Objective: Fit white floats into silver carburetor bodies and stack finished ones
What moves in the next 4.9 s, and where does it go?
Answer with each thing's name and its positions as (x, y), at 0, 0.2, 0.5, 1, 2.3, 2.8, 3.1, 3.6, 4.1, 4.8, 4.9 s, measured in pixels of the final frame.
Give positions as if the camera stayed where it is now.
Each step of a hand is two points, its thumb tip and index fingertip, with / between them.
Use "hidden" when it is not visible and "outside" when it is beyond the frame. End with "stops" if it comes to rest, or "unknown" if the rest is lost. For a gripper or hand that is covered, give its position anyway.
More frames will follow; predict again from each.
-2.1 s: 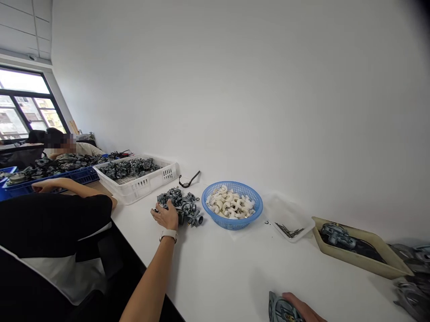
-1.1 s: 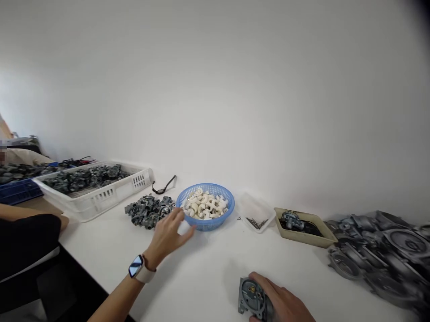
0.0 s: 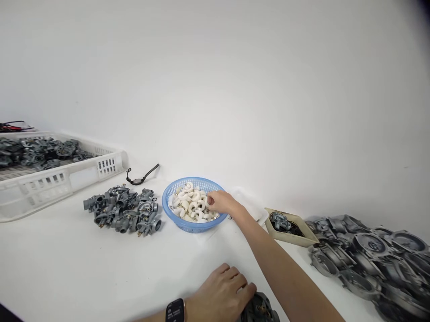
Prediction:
silver carburetor body: (259, 310) (259, 310) (263, 320) (259, 321) (264, 319) (263, 320) (262, 319) (263, 318) (265, 318) stops
white plastic float: hidden (209, 205) (222, 204) (271, 320) (255, 305) (259, 314) (258, 312) (258, 312) (260, 312) stops
left hand: (251, 309)/(251, 291) outside/(252, 291) outside/(257, 296) outside/(258, 300) (250, 316)/(254, 291) outside/(259, 303) outside/(260, 300) outside/(261, 302) (257, 321)/(263, 299) stops
right hand: (207, 209)/(210, 205) (207, 210)/(210, 206) (223, 208)/(219, 207) (271, 299)/(263, 297) (300, 252)/(295, 242) (245, 224)/(246, 222) (239, 225)/(240, 219) (255, 257)/(251, 254) (271, 297)/(268, 293) (272, 300)/(269, 298) (272, 299)/(269, 297)

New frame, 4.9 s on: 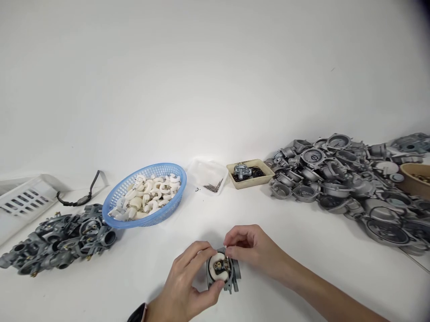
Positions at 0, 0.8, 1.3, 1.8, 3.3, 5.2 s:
silver carburetor body: (222, 269) (222, 269) (220, 270) (220, 271) outside hidden
left hand: (217, 274)/(219, 254) (218, 276)/(218, 255) (222, 282)/(218, 252) (223, 285)/(220, 254) unknown
right hand: (224, 251)/(225, 249) (232, 254)/(225, 252) (231, 280)/(228, 264) (231, 280)/(227, 263) outside (92, 247)/(97, 240)

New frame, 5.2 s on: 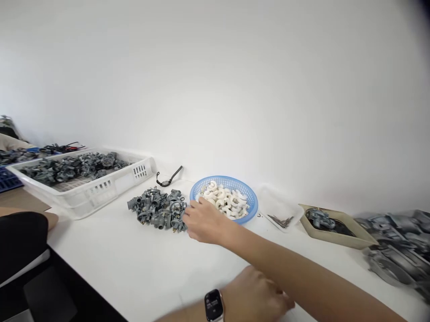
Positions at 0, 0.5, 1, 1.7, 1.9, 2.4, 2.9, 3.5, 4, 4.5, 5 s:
silver carburetor body: (186, 221) (178, 217) (226, 268) (301, 302) (301, 301) (302, 302) (303, 309) (301, 307) (309, 311) stops
white plastic float: hidden hidden hidden hidden hidden hidden (231, 197) (259, 231) (315, 299) (309, 285) (300, 304)
right hand: (191, 225)/(193, 221) (183, 228)/(177, 221) (232, 282)/(225, 258) outside/(291, 276) outside/(296, 275) (268, 222)/(260, 212) (231, 205)/(232, 199) (271, 222)/(262, 221) (320, 290)/(307, 294) (321, 284)/(311, 291) (335, 281)/(314, 267)

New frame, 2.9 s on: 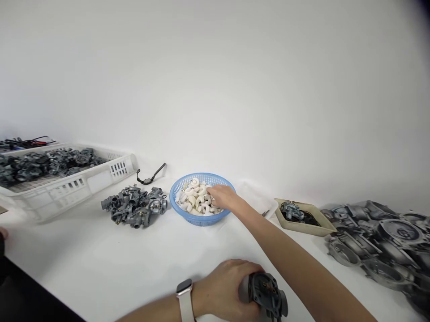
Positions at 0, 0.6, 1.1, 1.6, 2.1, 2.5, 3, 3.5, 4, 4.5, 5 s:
white plastic float: (210, 194) (232, 226) (273, 285) (271, 272) (263, 290) stops
small metal hinge pin: hidden hidden hidden hidden hidden hidden hidden (258, 212) (269, 236) (276, 283) (289, 269)
left hand: (258, 314)/(269, 285) (261, 317)/(266, 273) (261, 313)/(269, 279) (262, 310)/(269, 274) (264, 310)/(269, 281) (268, 306)/(271, 283) (271, 309)/(273, 284) (269, 307)/(272, 283) (269, 305)/(272, 281) (268, 304)/(273, 283) (265, 302)/(270, 282)
right hand: (210, 202)/(211, 196) (242, 216)/(235, 216) (278, 275)/(267, 281) (280, 270)/(272, 277) (291, 266)/(276, 256) (288, 237)/(279, 231) (249, 214)/(251, 209) (255, 212)/(258, 213) (273, 237)/(269, 239) (284, 279)/(280, 289) (300, 276)/(286, 272)

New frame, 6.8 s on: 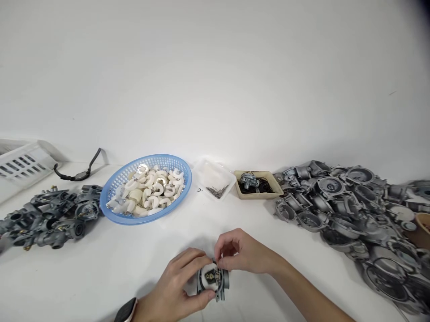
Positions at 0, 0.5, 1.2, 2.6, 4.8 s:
silver carburetor body: (213, 279) (211, 280) (210, 282) (210, 286) outside
white plastic float: (208, 276) (207, 276) (209, 274) (208, 277) outside
right hand: (219, 268)/(216, 261) (221, 267)/(215, 264) (222, 281)/(218, 268) (223, 283)/(221, 272) outside

